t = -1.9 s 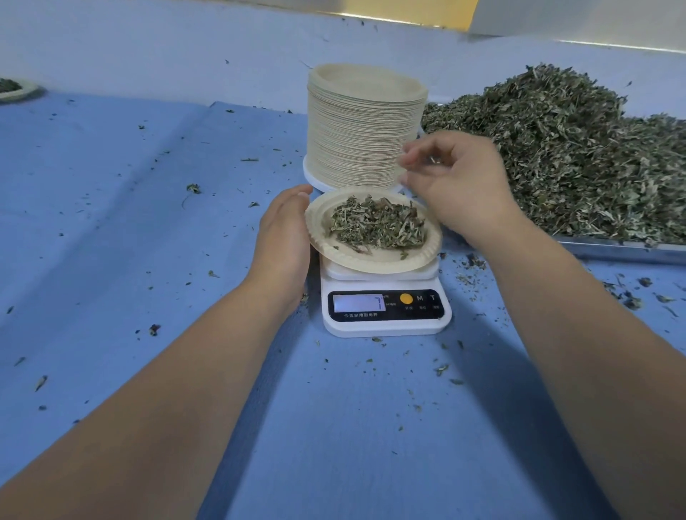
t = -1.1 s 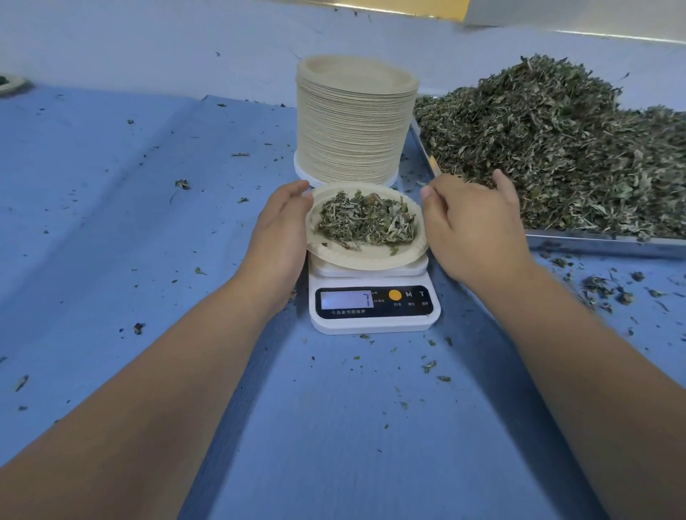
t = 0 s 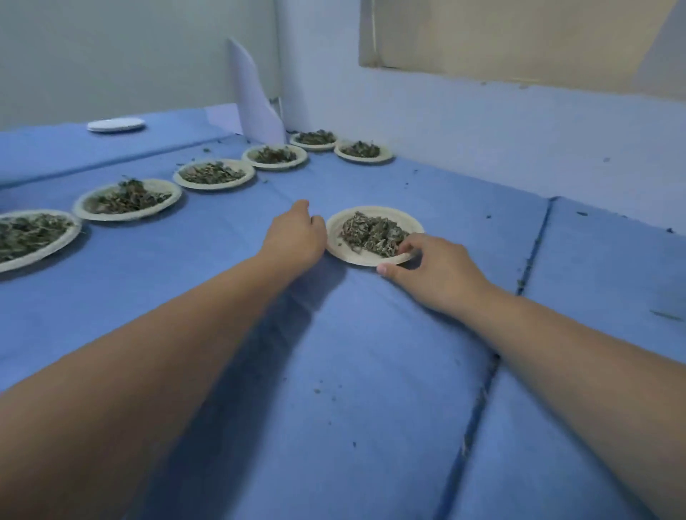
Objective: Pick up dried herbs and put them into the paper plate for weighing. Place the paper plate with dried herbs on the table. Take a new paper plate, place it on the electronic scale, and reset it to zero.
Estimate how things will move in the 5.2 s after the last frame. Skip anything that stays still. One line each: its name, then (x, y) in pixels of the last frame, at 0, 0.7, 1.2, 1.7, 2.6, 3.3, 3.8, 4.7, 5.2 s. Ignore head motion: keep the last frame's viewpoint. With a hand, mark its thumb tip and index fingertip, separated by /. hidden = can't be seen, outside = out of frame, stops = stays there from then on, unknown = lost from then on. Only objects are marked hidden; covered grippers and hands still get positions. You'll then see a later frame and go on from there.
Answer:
paper plate with dried herbs: (374, 236) (332, 170) (338, 171) stops
left hand: (312, 215)/(309, 222) (306, 232)/(293, 223) (319, 231)/(305, 210) (316, 283)/(304, 255) outside outside unknown
right hand: (376, 265)/(397, 258) (328, 181)/(349, 172) (340, 197)/(357, 178) (363, 244)/(378, 225) unknown

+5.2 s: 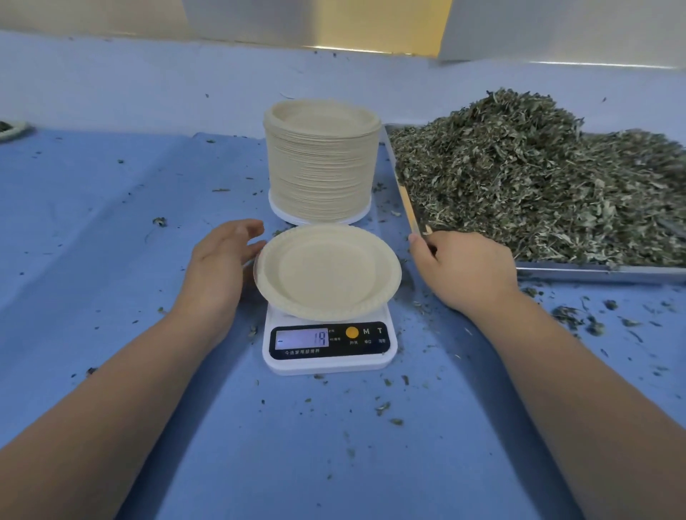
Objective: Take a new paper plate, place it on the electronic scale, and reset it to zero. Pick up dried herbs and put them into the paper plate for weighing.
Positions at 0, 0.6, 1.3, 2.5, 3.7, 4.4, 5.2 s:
handful of dried herbs: hidden hidden (437, 216) (326, 268) stops
left hand: (246, 233)/(267, 224) (262, 229)/(275, 225) (253, 227)/(273, 224) (256, 224)/(277, 224) (273, 236)/(298, 227) (249, 228)/(259, 208) (231, 227)/(252, 214)
right hand: (414, 231)/(441, 268) (439, 225)/(443, 239) (429, 197)/(450, 231) (338, 175)/(317, 200) (370, 203)/(365, 211) (415, 226)/(440, 259) (406, 189)/(427, 208)

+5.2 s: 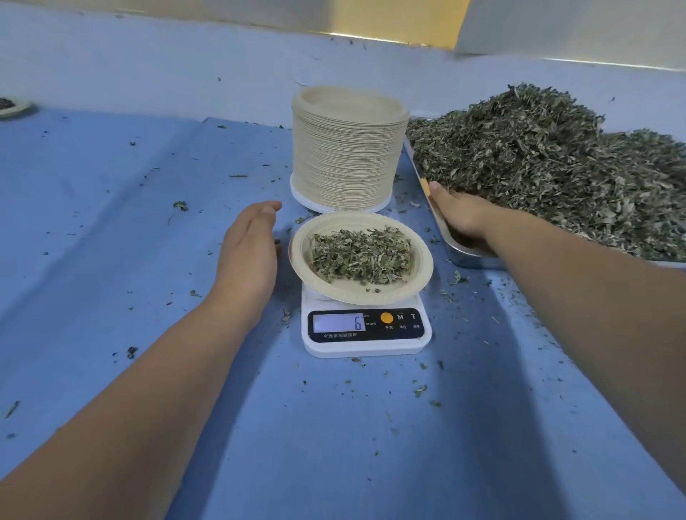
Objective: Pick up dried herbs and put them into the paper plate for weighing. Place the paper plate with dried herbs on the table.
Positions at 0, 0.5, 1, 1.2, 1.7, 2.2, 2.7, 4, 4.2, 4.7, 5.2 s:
paper plate: (361, 258) (361, 258) (361, 258) (361, 258) (361, 258) (361, 258) (361, 258) (206, 236) (67, 243) outside outside
handful of dried herbs: (360, 255) (360, 255) (360, 255) (360, 255) (360, 255) (360, 255) (360, 255) (187, 234) (22, 245) outside outside
left hand: (264, 211)/(285, 199) (267, 212)/(288, 204) (272, 217)/(298, 213) (277, 220)/(302, 216) (276, 218)/(306, 217) (276, 218)/(302, 219) (280, 220)/(309, 222) (127, 212)/(151, 190) outside outside outside
right hand: (430, 181)/(446, 201) (444, 179)/(454, 228) (424, 213)/(465, 256) (440, 218)/(470, 252) (407, 153)/(436, 193) (332, 186)/(347, 205) (355, 195)/(365, 231) (211, 275)/(252, 256) (38, 299)/(103, 263) outside outside

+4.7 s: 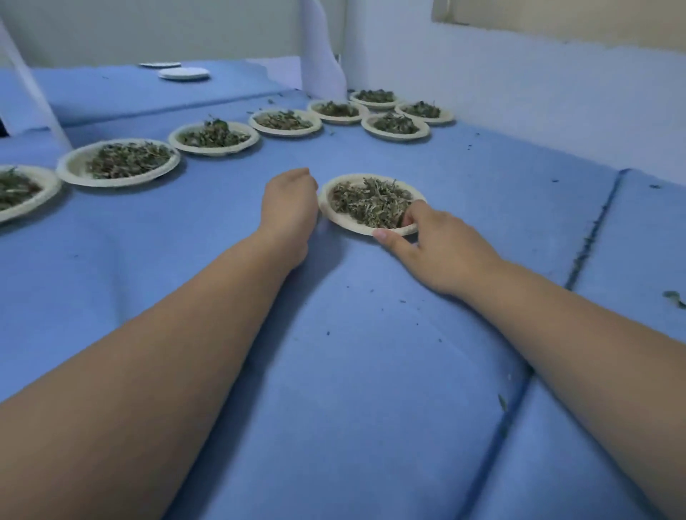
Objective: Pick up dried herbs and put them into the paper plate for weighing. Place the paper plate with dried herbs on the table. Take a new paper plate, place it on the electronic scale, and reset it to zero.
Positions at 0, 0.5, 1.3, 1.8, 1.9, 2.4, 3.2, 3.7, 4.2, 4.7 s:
paper plate: (372, 205) (335, 150) (341, 143) (341, 143) (341, 143) (341, 143) (341, 143) (341, 143) (341, 143) hidden
handful of dried herbs: (371, 202) (326, 145) (337, 140) (337, 140) (337, 140) (337, 140) hidden hidden hidden hidden
left hand: (313, 190)/(317, 185) (312, 189)/(323, 171) (335, 195)/(342, 179) (332, 286)/(358, 253) (358, 294)/(388, 261) outside outside outside outside outside
right hand: (376, 233)/(409, 232) (324, 159)/(360, 152) (351, 187)/(379, 170) (383, 249)/(398, 225) (401, 266)/(411, 232) outside unknown

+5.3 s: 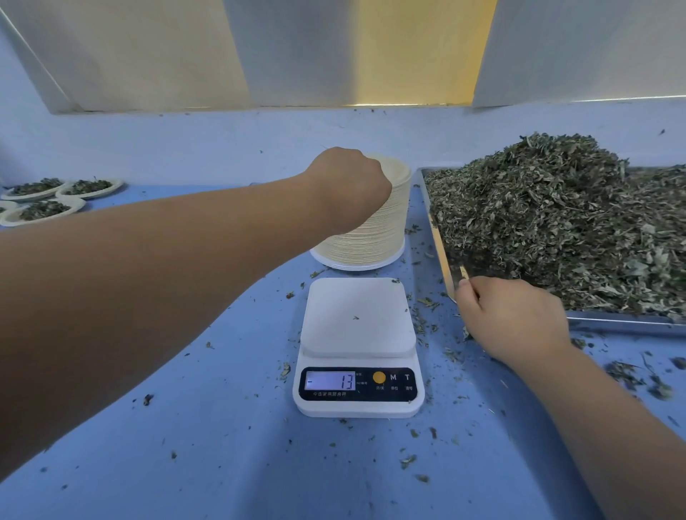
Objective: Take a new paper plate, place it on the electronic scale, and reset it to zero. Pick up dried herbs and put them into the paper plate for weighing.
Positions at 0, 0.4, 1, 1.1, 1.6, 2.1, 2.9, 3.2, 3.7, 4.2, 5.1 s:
paper plate: (360, 172) (361, 168) (360, 170) (361, 171) (360, 168) (362, 167) (348, 295) (350, 305) stops
left hand: (336, 190)/(342, 199) (338, 178)/(351, 185) (362, 171)/(372, 175) (367, 172)/(373, 176) (374, 173)/(377, 163) (329, 177)/(346, 172) (300, 289)/(306, 254) (287, 304)/(303, 272) (292, 271)/(305, 273) (292, 275)/(313, 280) (288, 271)/(300, 266)
right hand: (470, 274)/(482, 311) (468, 274)/(481, 309) (470, 276)/(484, 311) (469, 276)/(483, 311) (468, 275)/(481, 311) (468, 276)/(481, 313) (417, 300)/(407, 282) (432, 296)/(403, 266) (442, 293)/(423, 259) (434, 301)/(421, 269) (481, 242)/(492, 210)

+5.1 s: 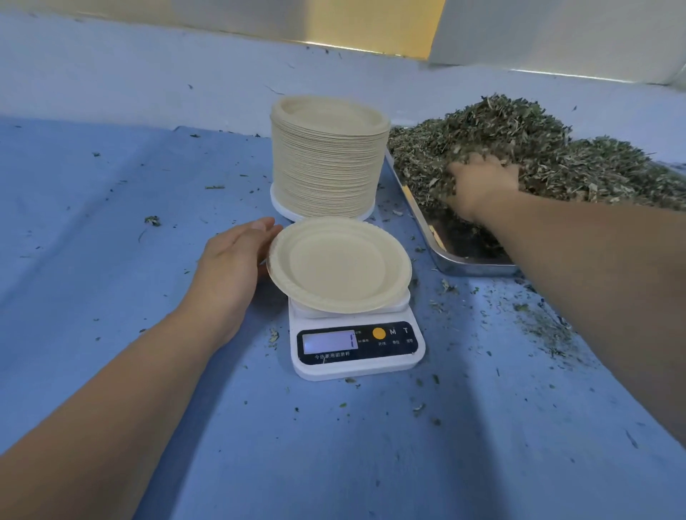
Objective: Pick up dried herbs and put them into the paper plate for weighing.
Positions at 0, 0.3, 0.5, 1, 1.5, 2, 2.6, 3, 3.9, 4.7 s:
handful of dried herbs: hidden (437, 173) (447, 164) (462, 163) (340, 217) (337, 242) (340, 248) (340, 248) (336, 250) (334, 245)
left hand: (263, 227)/(279, 221) (262, 229)/(279, 222) (263, 229)/(280, 222) (267, 231)/(286, 227) (264, 230)/(289, 233) (264, 231)/(289, 232) (267, 238)/(293, 241) (269, 230)/(290, 225) (267, 225)/(289, 225) (278, 227)/(296, 215)
right hand: (445, 200)/(455, 169) (436, 174)/(441, 156) (438, 159)/(449, 144) (448, 153)/(464, 141) (318, 180)/(321, 187) (318, 157)/(320, 160) (423, 176)/(421, 170) (389, 194)/(390, 182) (282, 195)/(325, 203) (299, 203)/(313, 193)

